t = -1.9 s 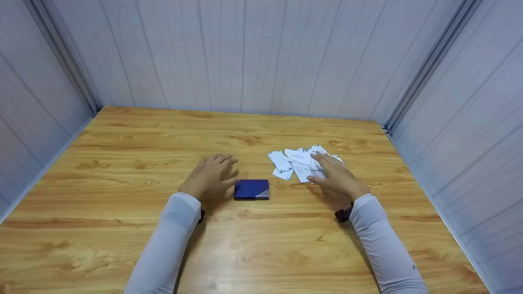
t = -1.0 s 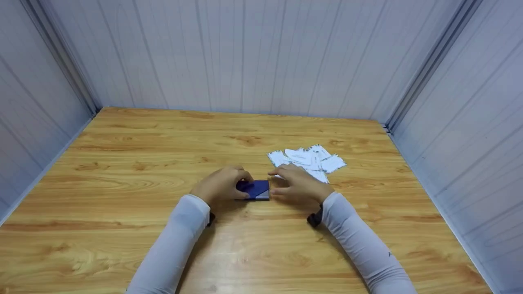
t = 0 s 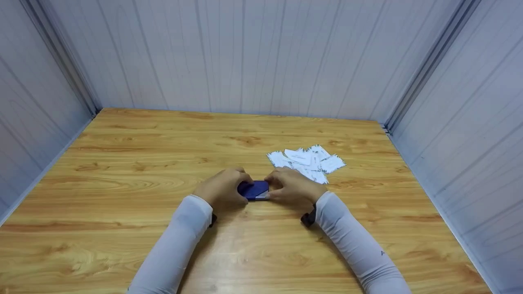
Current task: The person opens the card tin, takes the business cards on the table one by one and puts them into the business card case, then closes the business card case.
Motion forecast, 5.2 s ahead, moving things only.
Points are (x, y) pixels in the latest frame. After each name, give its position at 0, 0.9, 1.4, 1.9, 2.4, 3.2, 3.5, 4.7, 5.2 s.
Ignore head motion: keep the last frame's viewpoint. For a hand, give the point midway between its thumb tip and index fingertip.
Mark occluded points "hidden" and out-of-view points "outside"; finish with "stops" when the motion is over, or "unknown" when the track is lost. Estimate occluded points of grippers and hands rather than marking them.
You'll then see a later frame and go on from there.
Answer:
left hand: (247, 192) (247, 192) (248, 189) (244, 173) (244, 165) (240, 171) (239, 175) (240, 180) unknown
right hand: (263, 187) (263, 187) (263, 187) (264, 186) (266, 187) (265, 188) (265, 188) (266, 187) (286, 162)

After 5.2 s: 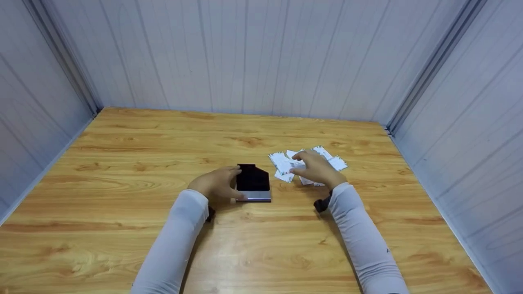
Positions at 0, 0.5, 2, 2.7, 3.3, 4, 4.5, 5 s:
white business card with curved stripe: (296, 156) (300, 157) (300, 156) (300, 157) (289, 156) (262, 170) (255, 176) (253, 179)
right hand: (288, 163) (301, 156) (302, 156) (303, 149) (292, 149) (267, 162) (260, 168) (257, 171)

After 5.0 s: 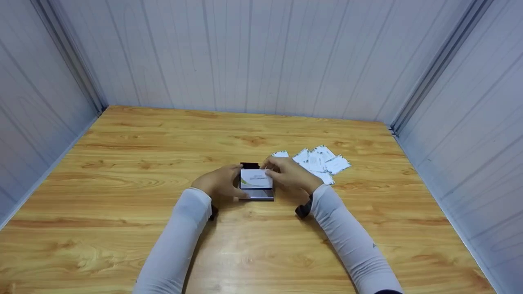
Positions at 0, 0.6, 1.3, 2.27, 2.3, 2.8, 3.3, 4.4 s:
right hand: (260, 169) (260, 179) (260, 183) (270, 168) (272, 166) (294, 154) (310, 154) (312, 156)

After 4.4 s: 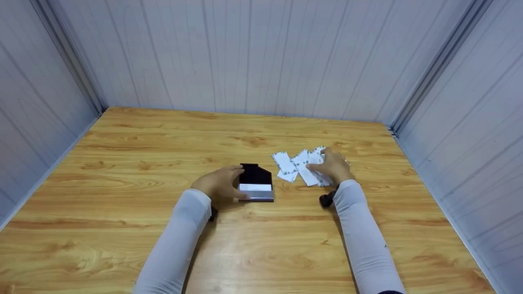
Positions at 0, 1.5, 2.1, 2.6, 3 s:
white business card with floral border: (315, 160) (313, 158) (310, 152) (299, 149) (289, 151)
right hand: (311, 157) (312, 152) (310, 146) (304, 143) (294, 145)

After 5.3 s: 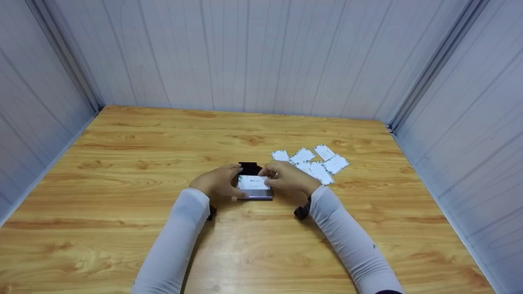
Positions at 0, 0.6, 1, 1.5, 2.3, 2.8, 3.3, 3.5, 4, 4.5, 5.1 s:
right hand: (259, 178) (258, 182) (259, 183) (259, 183) (269, 171) (288, 162) (301, 163) (303, 167) (306, 175) (307, 174) (307, 162)

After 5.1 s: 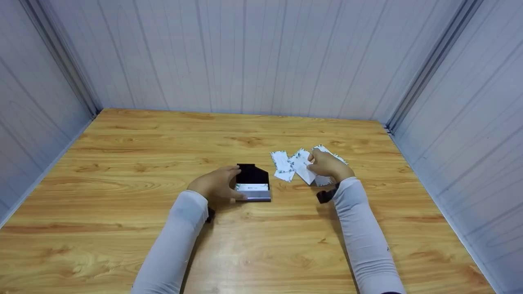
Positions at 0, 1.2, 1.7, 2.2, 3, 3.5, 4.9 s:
white business card with floral border: (304, 171) (283, 155) (266, 164) (256, 173) (253, 182) (252, 186) (252, 188)
right hand: (305, 162) (287, 149) (273, 156) (262, 164) (258, 174) (258, 182) (257, 183)

